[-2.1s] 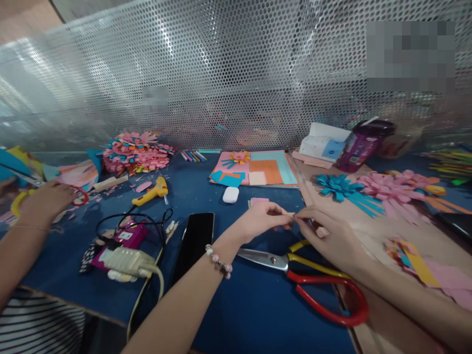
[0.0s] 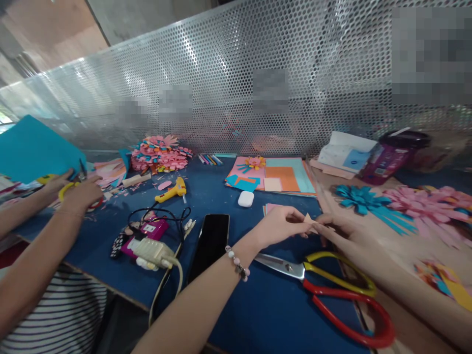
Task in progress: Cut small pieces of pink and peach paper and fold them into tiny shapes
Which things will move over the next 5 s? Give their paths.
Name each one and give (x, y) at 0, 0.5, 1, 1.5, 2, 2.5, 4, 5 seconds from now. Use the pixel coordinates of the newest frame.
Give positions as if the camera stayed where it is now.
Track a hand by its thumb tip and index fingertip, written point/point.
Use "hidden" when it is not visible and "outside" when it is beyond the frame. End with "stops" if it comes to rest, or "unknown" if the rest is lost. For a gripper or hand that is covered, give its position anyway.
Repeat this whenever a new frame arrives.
right hand: (317, 226)/(308, 227) (317, 229)/(311, 232) (319, 229)/(315, 236) (317, 228)/(313, 230) (318, 226)/(314, 228) stops

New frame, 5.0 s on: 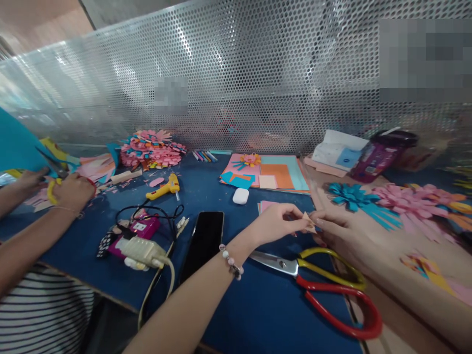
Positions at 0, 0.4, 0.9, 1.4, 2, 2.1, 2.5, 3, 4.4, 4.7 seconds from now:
small folded peach paper: (307, 219) (307, 222) (306, 222) (306, 223) (311, 232) (313, 232) (311, 230) (307, 224) stops
left hand: (313, 224)/(309, 225) (311, 225)/(306, 228) (312, 225)/(307, 227) (312, 227)/(308, 228) (318, 232)/(311, 234) (318, 234)/(312, 235) (316, 237)/(310, 234) (313, 230)/(309, 229) (310, 228)/(305, 228) (310, 227)/(306, 228)
right hand: (313, 221)/(311, 224) (310, 223)/(308, 226) (311, 220)/(308, 228) (312, 219)/(311, 231) (313, 226)/(317, 240) (314, 226)/(318, 240) (314, 225)/(319, 238) (313, 227)/(311, 232) (315, 227)/(310, 226) (314, 227)/(308, 226)

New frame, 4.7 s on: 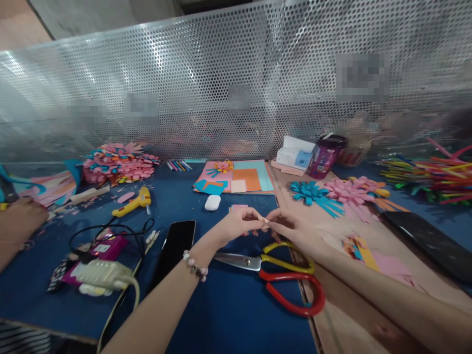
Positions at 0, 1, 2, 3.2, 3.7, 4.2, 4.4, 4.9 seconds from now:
right hand: (269, 223)/(267, 224) (266, 223)/(268, 226) (267, 225)/(266, 229) (267, 226)/(269, 231) stops

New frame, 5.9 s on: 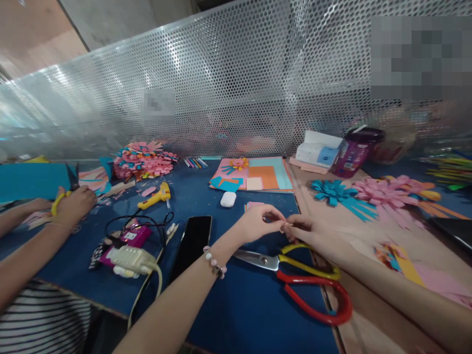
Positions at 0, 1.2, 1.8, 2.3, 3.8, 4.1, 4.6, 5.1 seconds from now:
small folded peach paper: (285, 227) (284, 227) (284, 224) (281, 225) (285, 217) (285, 215) (286, 218) (286, 219)
right hand: (285, 228)/(286, 234) (283, 229)/(287, 236) (284, 227)/(285, 232) (284, 223)/(284, 232) (291, 219)/(287, 214) (292, 221)/(287, 216) (291, 220)/(289, 221) (292, 220)/(290, 224)

